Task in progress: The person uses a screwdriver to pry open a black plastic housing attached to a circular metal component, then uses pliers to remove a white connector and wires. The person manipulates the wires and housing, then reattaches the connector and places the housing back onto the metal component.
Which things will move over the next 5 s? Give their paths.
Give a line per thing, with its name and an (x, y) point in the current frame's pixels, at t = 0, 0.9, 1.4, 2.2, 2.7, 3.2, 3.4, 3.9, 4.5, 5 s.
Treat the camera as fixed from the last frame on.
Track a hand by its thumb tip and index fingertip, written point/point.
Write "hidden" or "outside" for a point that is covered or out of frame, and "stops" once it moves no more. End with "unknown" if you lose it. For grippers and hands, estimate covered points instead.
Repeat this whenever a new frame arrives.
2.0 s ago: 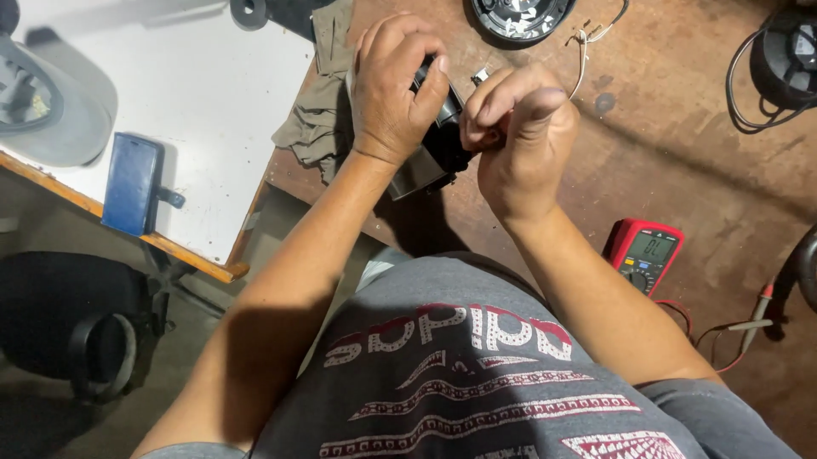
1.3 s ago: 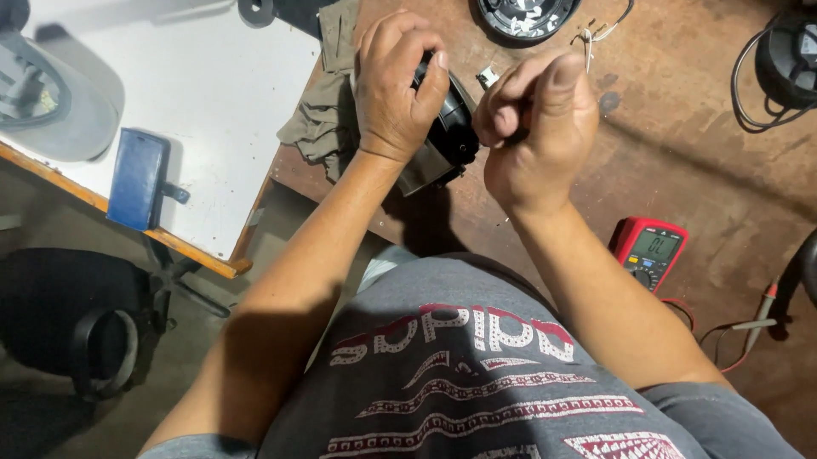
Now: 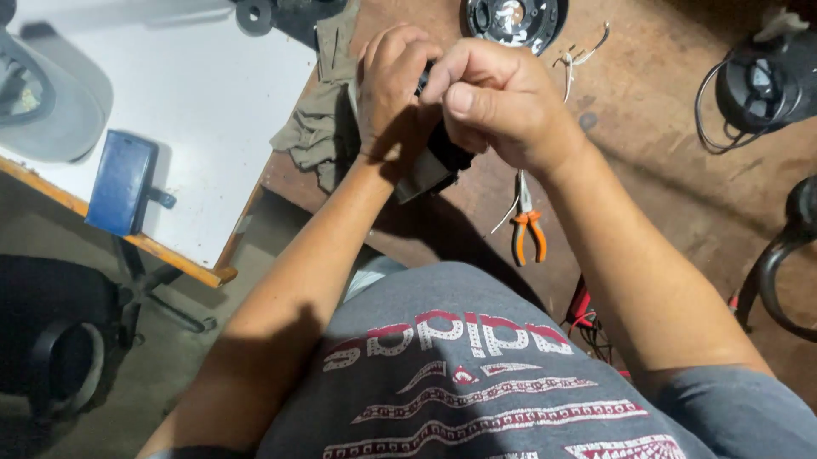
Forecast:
black and orange screwdriver: hidden (482, 148) (472, 146) (489, 133) (483, 143) (490, 134) (487, 141) (461, 152) (481, 143) (476, 153)
left hand: (452, 84)/(439, 64) (442, 76)/(441, 71) (438, 71)/(440, 72) (441, 69)/(441, 67) (446, 72)/(437, 76) (440, 76)/(439, 73) stops
right hand: (450, 96)/(436, 96) (482, 169)/(499, 136) (533, 46)/(504, 81) (547, 64)/(511, 90) (495, 91)/(465, 55) (569, 90)/(507, 94) (525, 105)/(475, 132) (530, 43)/(458, 61) (505, 143)/(494, 130) (516, 158)/(476, 134)

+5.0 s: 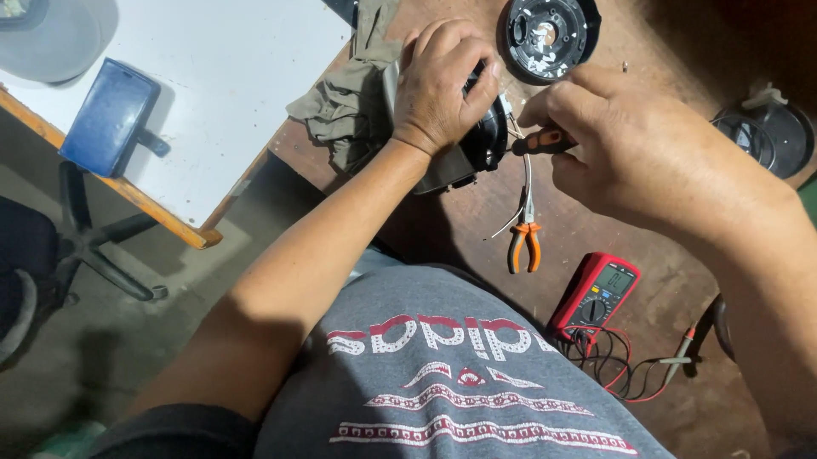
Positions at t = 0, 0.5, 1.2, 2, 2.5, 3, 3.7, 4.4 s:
stainless steel kettle body: (438, 130) (439, 127) (448, 135) (446, 131) (455, 138) (439, 87) (441, 119) (445, 110)
black plastic kettle handle: (483, 117) (485, 117) (484, 111) (486, 76) (498, 68) (512, 156) (490, 185) (606, 128)
black and orange screwdriver: (531, 144) (538, 145) (569, 171) (568, 183) stops
left hand: (494, 62)/(488, 66) (494, 62)/(490, 67) (494, 61)/(488, 60) (458, 110)/(415, 43) (465, 124)/(428, 81) (456, 122)/(470, 107) (460, 158)/(455, 161) (423, 130)/(421, 127)
right hand: (567, 156)/(535, 126) (535, 175)/(540, 112) (577, 185)/(588, 172) (483, 115)/(505, 79) (500, 101)/(530, 50) (517, 200)/(530, 171) (476, 205)/(500, 203) (600, 139)/(614, 159)

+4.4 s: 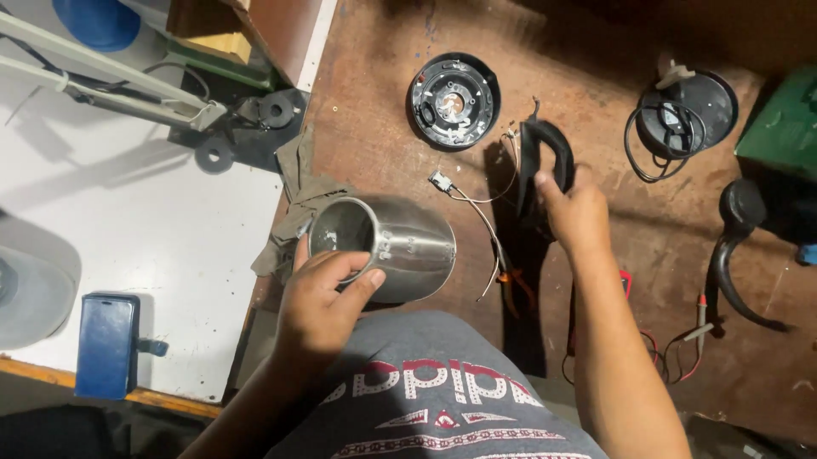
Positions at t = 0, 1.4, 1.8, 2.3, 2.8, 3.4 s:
stainless steel kettle body: (389, 247) (429, 251) stops
black plastic kettle handle: (544, 163) (538, 145) stops
left hand: (377, 276)/(375, 269) (360, 225)/(372, 217) (406, 270)/(401, 245) (416, 283)/(409, 277) (417, 283)/(408, 279) (419, 238)/(415, 226)
right hand: (543, 173)/(564, 182) (475, 257)/(477, 228) (477, 257)/(479, 232) (475, 262)/(477, 235) (474, 270)/(477, 230) (489, 284)/(488, 242)

